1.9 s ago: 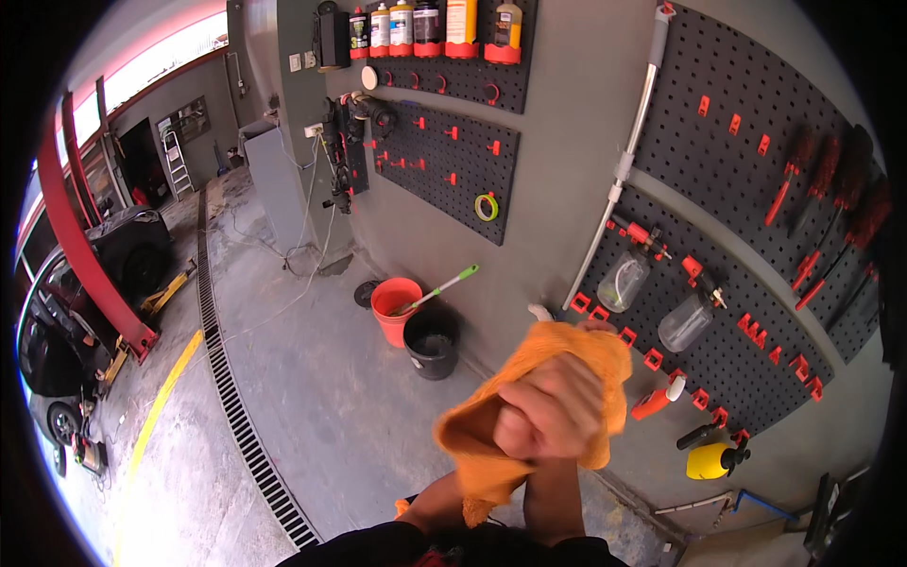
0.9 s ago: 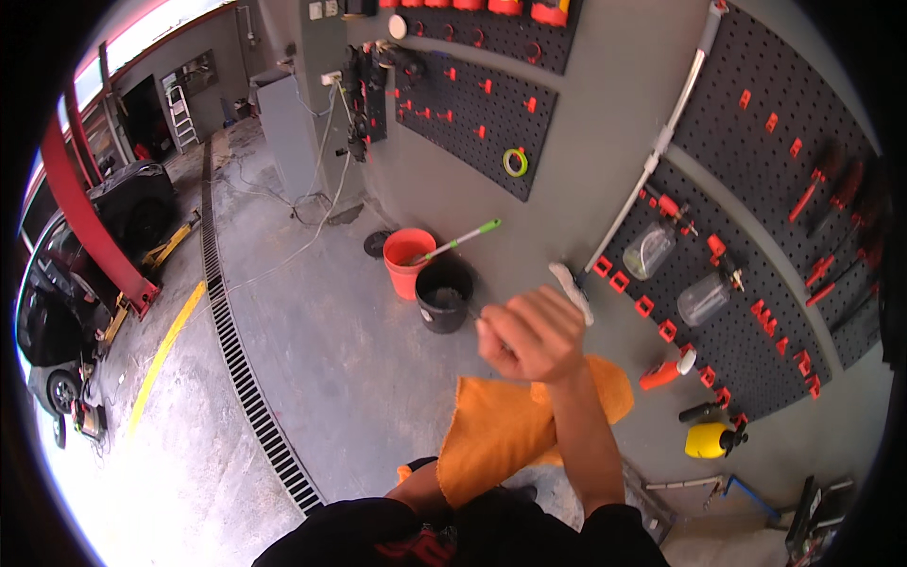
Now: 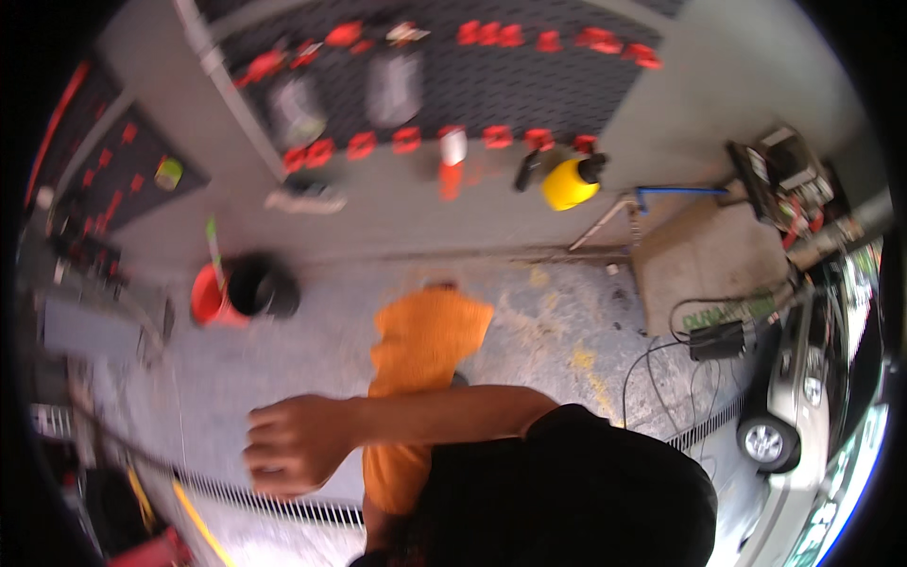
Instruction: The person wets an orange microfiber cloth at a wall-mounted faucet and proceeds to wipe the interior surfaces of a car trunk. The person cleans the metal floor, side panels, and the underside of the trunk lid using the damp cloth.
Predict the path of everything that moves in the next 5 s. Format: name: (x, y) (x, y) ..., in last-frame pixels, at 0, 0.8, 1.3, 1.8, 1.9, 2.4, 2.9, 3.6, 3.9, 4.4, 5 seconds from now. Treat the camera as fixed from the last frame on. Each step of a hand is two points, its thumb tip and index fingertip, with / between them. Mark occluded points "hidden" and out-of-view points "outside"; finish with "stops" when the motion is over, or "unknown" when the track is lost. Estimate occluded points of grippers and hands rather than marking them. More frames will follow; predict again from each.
orange microfiber cloth: (418, 361) (342, 476) (290, 562) outside outside outside outside outside outside outside (386, 562)
left hand: (398, 315)/(395, 302) (319, 416)/(315, 403) (244, 513)/(240, 506) outside outside outside outside outside outside outside (385, 565)/(390, 549)
right hand: (266, 483)/(286, 466) (222, 446)/(237, 438) (261, 525)/(264, 522) outside outside unknown

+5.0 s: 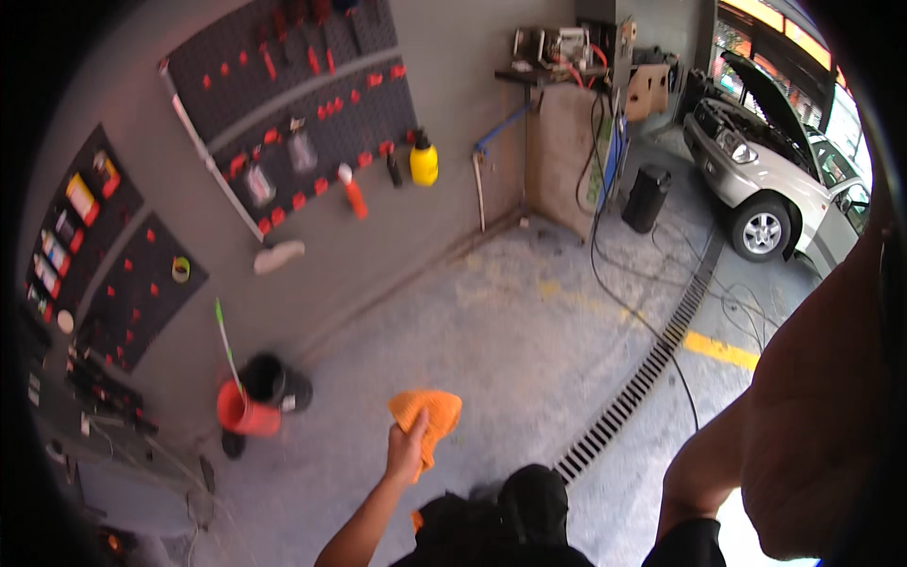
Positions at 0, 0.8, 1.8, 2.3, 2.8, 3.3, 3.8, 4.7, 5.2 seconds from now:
orange microfiber cloth: (427, 418) (479, 228) (486, 181) (493, 184) (486, 184) (484, 186) (483, 189) (480, 184) (481, 182)
left hand: (420, 407)/(425, 406) (468, 209)/(473, 221) (476, 180)/(484, 179) (483, 178)/(487, 183) (477, 180)/(483, 184) stops
right hand: (774, 359)/(816, 260) (501, 172)/(501, 182) (484, 171)/(486, 170) (506, 188)/(508, 196) (487, 180)/(491, 187) (484, 180)/(483, 184) (492, 179)/(489, 187) (489, 166)/(484, 173) (486, 165)/(481, 170)

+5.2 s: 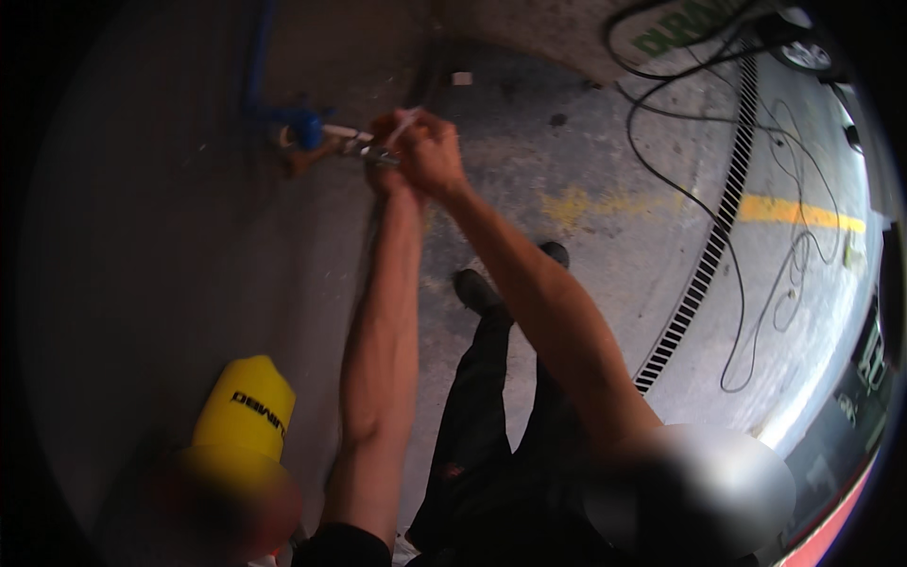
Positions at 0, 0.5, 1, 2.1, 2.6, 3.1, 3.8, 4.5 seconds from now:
orange microfiber cloth: (404, 149) (430, 154) (425, 145) (762, 463) (770, 525) (769, 519) (795, 485) (788, 493)
left hand: (378, 129)/(386, 124) (396, 123)/(416, 111) (391, 158)/(411, 146) (768, 479)/(773, 458) (775, 532)/(781, 522) (780, 548)/(787, 539) (786, 487)/(792, 475) (785, 480)/(795, 478)
right hand: (394, 111)/(383, 122) (424, 93)/(422, 92) (385, 156)/(387, 170) (753, 473)/(755, 447) (735, 473)/(731, 465) (758, 494)/(756, 500) (796, 492)/(799, 492) (788, 498)/(790, 502)

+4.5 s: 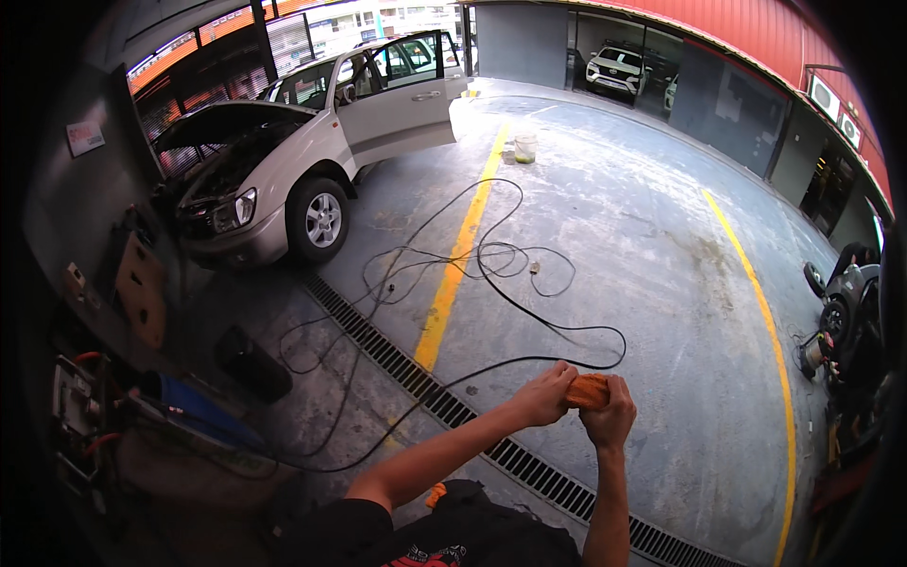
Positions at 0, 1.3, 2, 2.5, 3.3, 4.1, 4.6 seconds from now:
orange microfiber cloth: (588, 391) (569, 410) (553, 389) (528, 377) (510, 387) (479, 386) (470, 369)
left hand: (563, 409)/(573, 378) (565, 404)/(575, 396) (533, 388)/(539, 389) (512, 389)/(516, 379) (506, 381)/(521, 375) (466, 380)/(474, 377) (467, 372)/(471, 362)
right hand: (589, 396)/(602, 381) (557, 420)/(557, 414) (542, 391)/(553, 382) (519, 393)/(537, 352) (494, 394)/(491, 393) (475, 388)/(486, 382) (470, 378)/(480, 363)

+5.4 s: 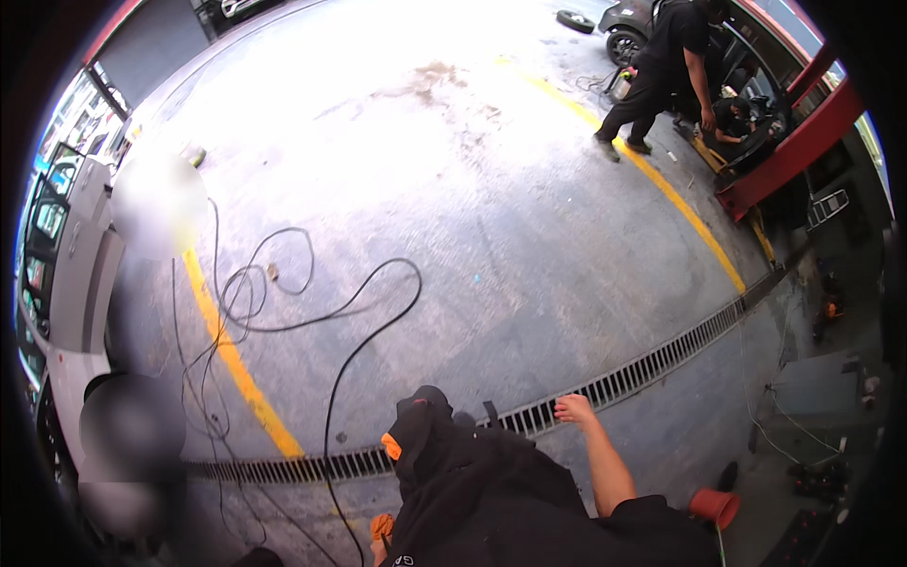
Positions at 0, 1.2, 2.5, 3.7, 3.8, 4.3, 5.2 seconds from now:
orange microfiber cloth: (381, 529) (396, 144) (456, 15) outside outside outside outside
left hand: (399, 530)/(391, 532) (413, 148)/(406, 151) (464, 17)/(461, 19) outside outside outside outside
right hand: (557, 398)/(556, 400) (553, 161)/(555, 166) outside outside outside outside outside

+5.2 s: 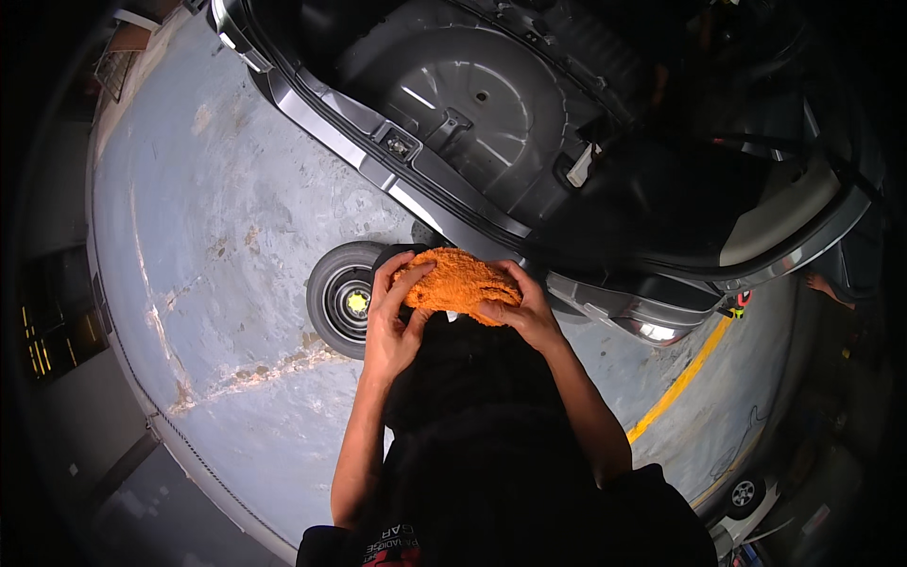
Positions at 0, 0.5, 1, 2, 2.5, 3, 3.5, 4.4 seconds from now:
orange microfiber cloth: (458, 283) (458, 161) (472, 103) (381, 66) (403, 42) (453, 35) (434, 24) (429, 34)
left hand: (433, 310)/(431, 269) (428, 183)/(436, 145) (453, 120)/(460, 94) (334, 70)/(336, 60) (341, 79)/(346, 66) (337, 84)/(341, 76) (341, 75)/(344, 67) (403, 53)/(401, 37)
right hand: (480, 302)/(483, 270) (482, 165)/(489, 151) (515, 90)/(525, 100) (365, 69)/(381, 52) (389, 35)/(397, 24) (438, 37)/(443, 38) (414, 14)/(421, 10) (409, 22)/(417, 16)

